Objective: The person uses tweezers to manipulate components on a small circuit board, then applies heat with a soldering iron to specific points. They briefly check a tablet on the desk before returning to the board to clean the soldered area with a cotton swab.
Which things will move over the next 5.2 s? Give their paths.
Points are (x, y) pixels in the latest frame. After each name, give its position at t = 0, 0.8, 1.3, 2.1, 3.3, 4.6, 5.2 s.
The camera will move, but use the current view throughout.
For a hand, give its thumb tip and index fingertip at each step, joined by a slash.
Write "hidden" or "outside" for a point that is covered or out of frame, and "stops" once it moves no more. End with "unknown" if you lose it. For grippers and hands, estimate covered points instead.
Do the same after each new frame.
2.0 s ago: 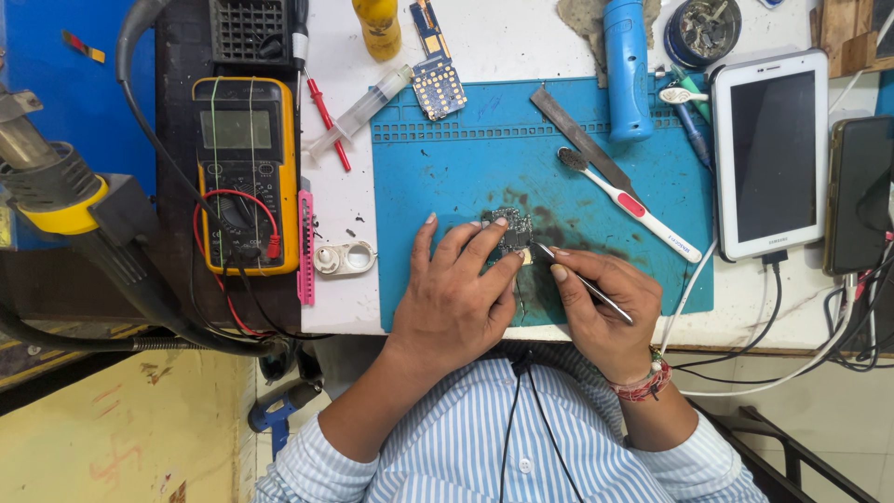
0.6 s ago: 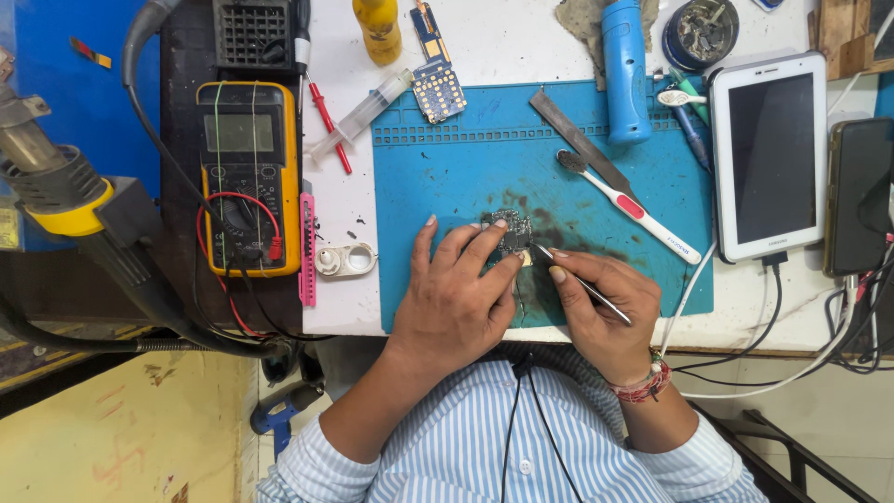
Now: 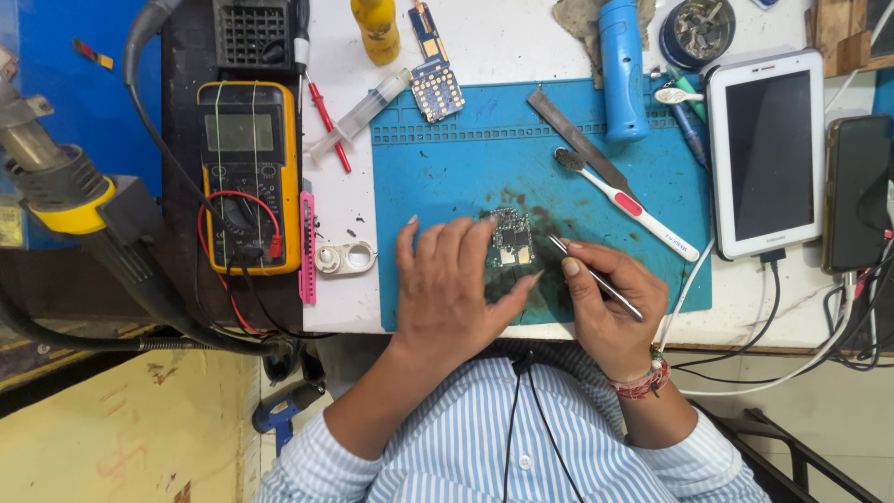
metal tweezers: (596, 277) (566, 289) stops
left hand: (523, 280)/(491, 224) (503, 287)/(497, 264) stops
right hand: (568, 263)/(572, 246) (538, 281)/(538, 266) stops

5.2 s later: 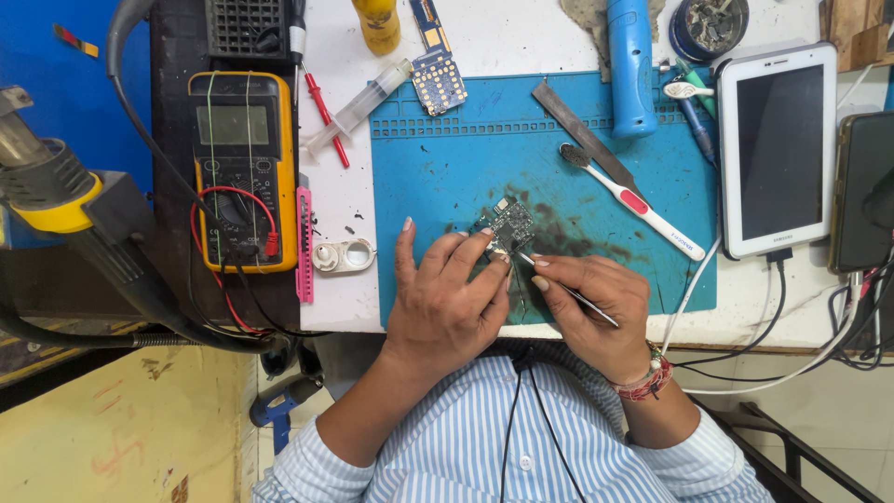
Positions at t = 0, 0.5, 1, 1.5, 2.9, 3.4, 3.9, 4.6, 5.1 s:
metal tweezers: (567, 289) (569, 287) (569, 290) (574, 287) (679, 148) stops
white and red toothbrush: (633, 201) (633, 201) (633, 201) (633, 201) (599, 262) (613, 252) (607, 257) (608, 256) (602, 265)
right hand: (539, 280)/(540, 266) (541, 278)/(540, 263) (540, 280)/(541, 265) (551, 273)/(551, 258) (565, 267)/(555, 244) (551, 247)/(549, 231) (555, 260)/(532, 239) (556, 268)/(527, 248) (556, 268)/(525, 248)

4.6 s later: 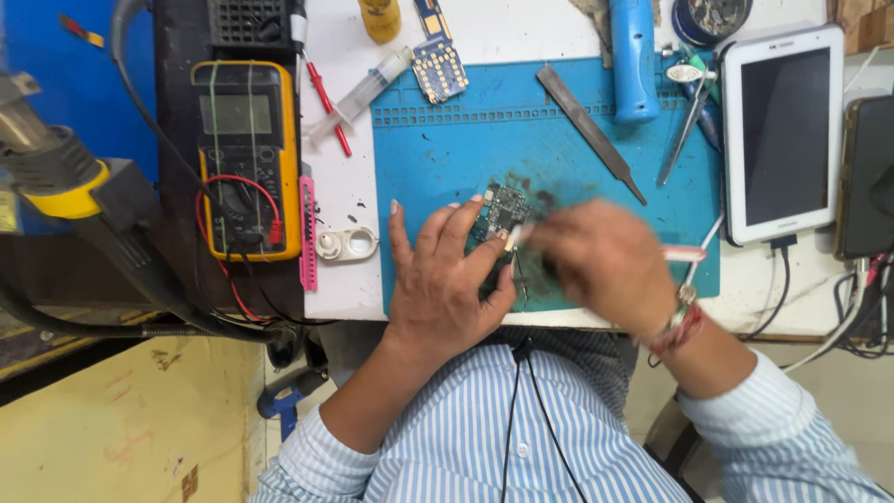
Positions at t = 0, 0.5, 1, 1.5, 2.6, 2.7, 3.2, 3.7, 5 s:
white and red toothbrush: (609, 243) (604, 252) (627, 212) (599, 222) (600, 217) (595, 231) (594, 216) (589, 227) (596, 223)
left hand: (508, 274)/(498, 239) (509, 276)/(500, 237) (509, 258)/(489, 189) (512, 253)/(492, 169) (513, 255)/(501, 172) stops
right hand: (557, 255)/(529, 236) (557, 255)/(526, 236) (568, 195)/(563, 181) (547, 236)/(524, 222) (543, 240)/(513, 224) (541, 234)/(514, 220) (531, 230)/(509, 215) (524, 238)/(507, 225) (536, 235)/(519, 227)

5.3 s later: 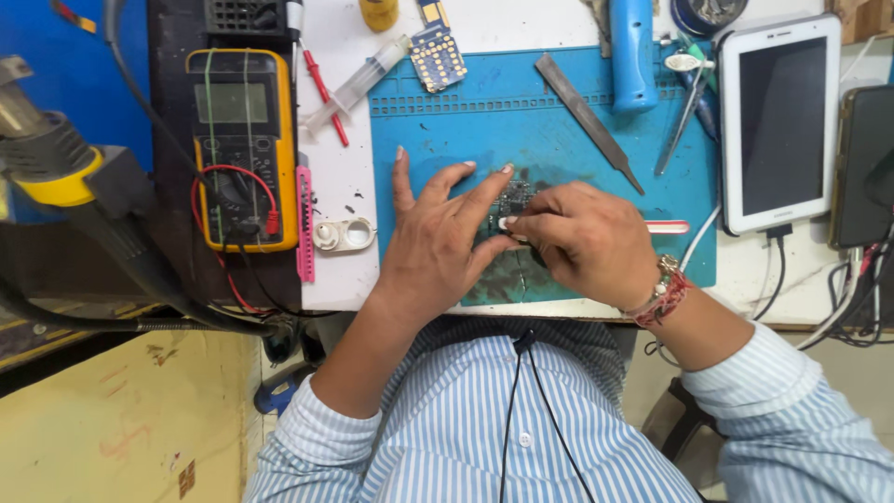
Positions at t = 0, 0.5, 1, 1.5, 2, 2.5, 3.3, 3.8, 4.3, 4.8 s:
white and red toothbrush: (594, 225) (606, 235) (619, 236) (631, 250) (617, 233) (626, 223) (616, 233) (599, 225) (607, 237) (581, 232)
left hand: (514, 246)/(506, 168) (515, 244)/(508, 168) (514, 243)/(508, 170) (518, 254)/(507, 180) (520, 247)/(517, 188) (520, 244)/(518, 185) (516, 242)/(516, 183) stops
right hand: (539, 239)/(513, 229) (538, 238)/(522, 227) (540, 238)/(531, 225) (569, 233)/(568, 219) (545, 236)/(540, 225) (551, 233)/(544, 224) (544, 228)/(540, 217) (531, 221)/(529, 214) (548, 217)/(547, 206) (517, 214)/(516, 204)

